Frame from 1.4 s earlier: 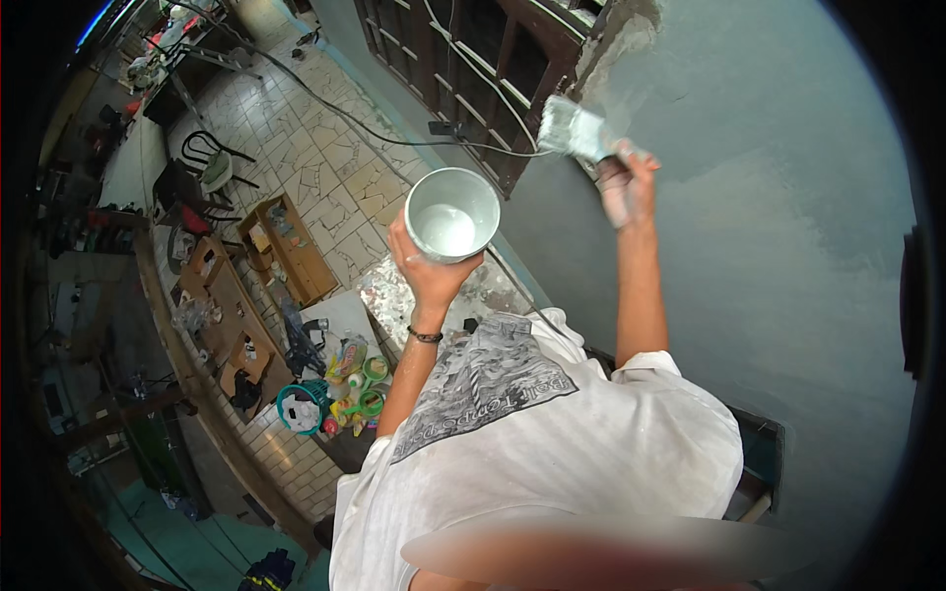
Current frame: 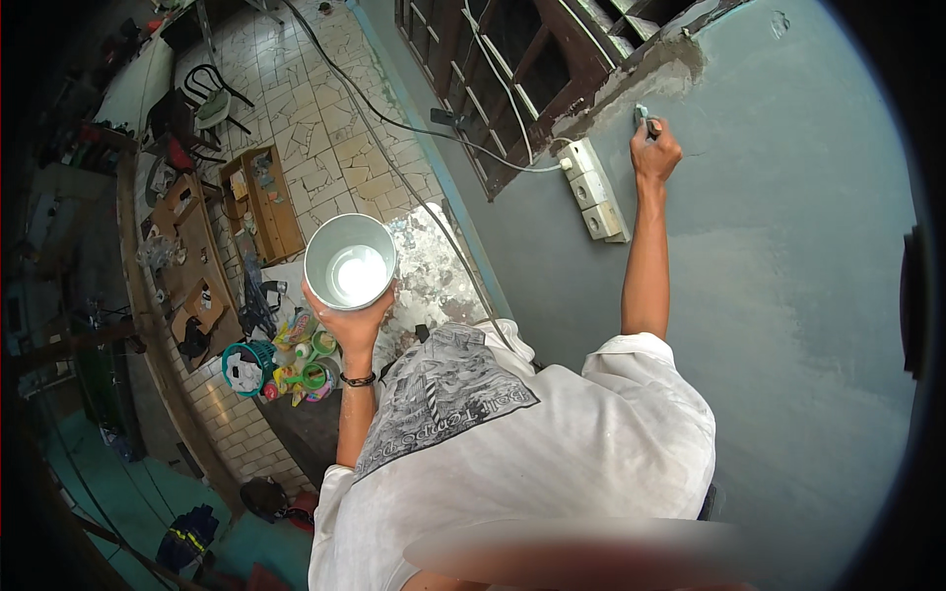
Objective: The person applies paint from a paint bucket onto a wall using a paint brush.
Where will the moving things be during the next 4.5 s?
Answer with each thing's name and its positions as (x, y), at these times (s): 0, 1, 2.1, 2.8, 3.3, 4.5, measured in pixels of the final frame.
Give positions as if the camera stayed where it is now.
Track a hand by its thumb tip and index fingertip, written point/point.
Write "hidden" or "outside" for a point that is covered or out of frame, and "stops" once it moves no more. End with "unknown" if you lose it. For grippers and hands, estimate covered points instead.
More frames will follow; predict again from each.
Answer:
small round paint bucket: (350, 263) (350, 253) (346, 254) (336, 259) (328, 270) (306, 285)
flat paint brush: (645, 123) (637, 125) (655, 122) (669, 94) (630, 104) (671, 78)
left hand: (388, 282)/(319, 260) (392, 274)/(318, 249) (389, 276)/(314, 248) (380, 279)/(303, 255) (372, 287)/(295, 269) (349, 296)/(279, 288)
right hand: (641, 124)/(646, 122) (635, 126)/(641, 125) (653, 123)/(660, 121) (638, 96)/(644, 94) (629, 110)/(628, 101) (664, 86)/(667, 77)

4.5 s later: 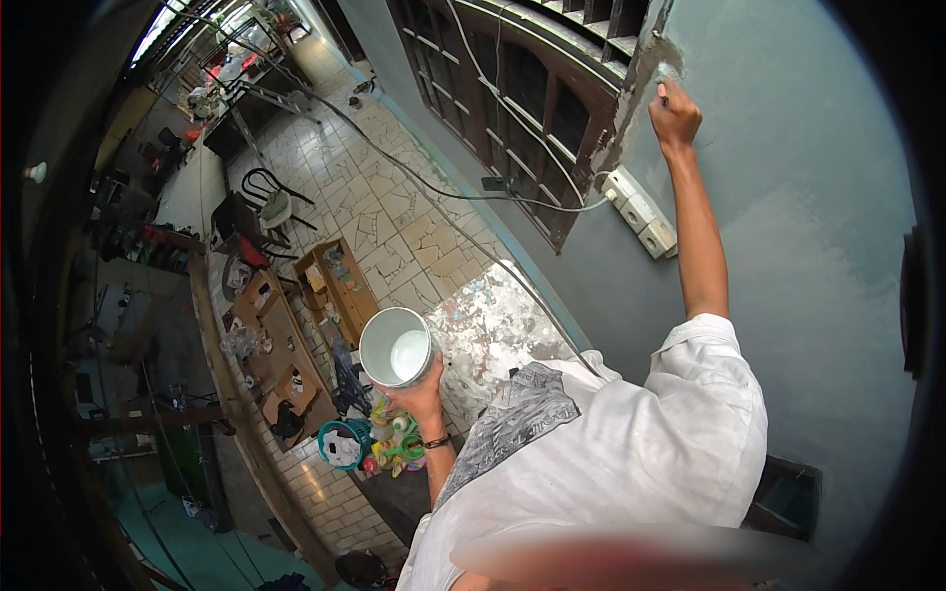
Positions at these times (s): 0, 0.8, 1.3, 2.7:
small round paint bucket: (396, 349) (402, 344) (411, 335) (418, 338)
flat paint brush: (662, 81) (637, 101) (660, 102) (656, 99)
left hand: (437, 355)/(371, 354) (444, 352)/(376, 349) (453, 345)/(383, 338) (459, 348)/(390, 339)
right hand: (660, 91)/(659, 81) (636, 126)/(634, 118) (663, 133)/(663, 129) (656, 134)/(655, 130)

